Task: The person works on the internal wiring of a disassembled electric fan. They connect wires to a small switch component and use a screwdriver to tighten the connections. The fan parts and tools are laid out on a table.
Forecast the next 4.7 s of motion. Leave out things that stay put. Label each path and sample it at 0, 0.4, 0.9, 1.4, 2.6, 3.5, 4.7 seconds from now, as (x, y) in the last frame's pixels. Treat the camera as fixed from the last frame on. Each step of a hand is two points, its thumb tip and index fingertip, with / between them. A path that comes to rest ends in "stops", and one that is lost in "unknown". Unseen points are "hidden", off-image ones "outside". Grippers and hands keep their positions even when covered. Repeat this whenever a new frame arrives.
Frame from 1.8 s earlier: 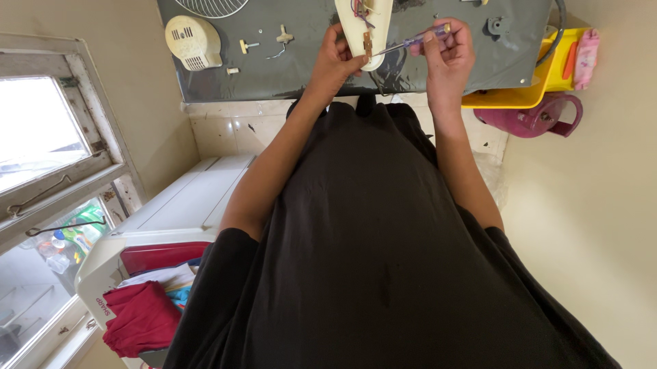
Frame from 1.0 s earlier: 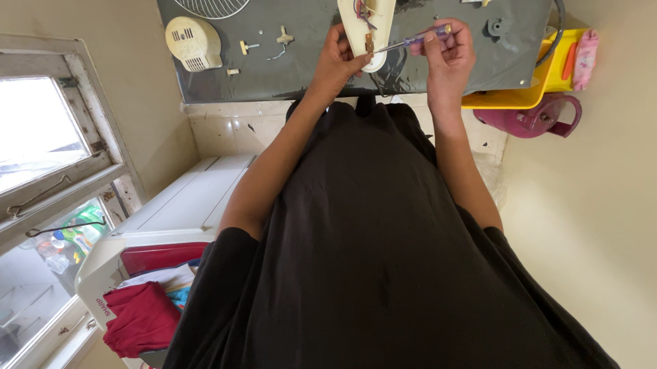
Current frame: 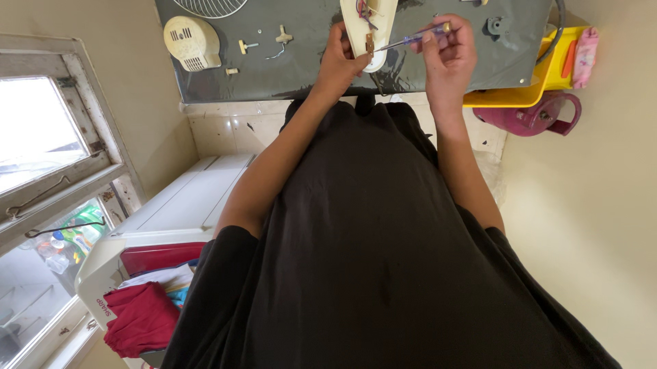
purple-handled screwdriver: (415, 38) (414, 40) (412, 40) (404, 44) (401, 45) (402, 48) (405, 49)
right hand: (428, 34)/(437, 21) (425, 35)/(433, 22) (422, 35)/(428, 21) (404, 44)/(412, 25) (403, 47)/(408, 34) (404, 47)/(410, 35) (410, 46)/(417, 36)

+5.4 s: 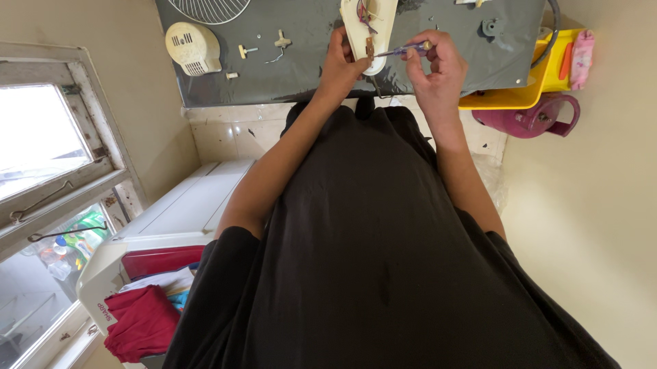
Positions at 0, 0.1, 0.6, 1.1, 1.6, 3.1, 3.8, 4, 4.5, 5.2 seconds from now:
purple-handled screwdriver: (404, 50) (405, 51) (404, 51) (405, 49) (404, 49) (438, 46) (394, 60) stops
right hand: (409, 50)/(415, 40) (408, 50)/(414, 40) (409, 50)/(414, 38) (409, 50)/(416, 37) (408, 51)/(415, 36) (453, 36)/(458, 25) (376, 60)/(381, 53) (377, 60)/(381, 54) (379, 57)/(383, 52) (379, 56)/(382, 52)

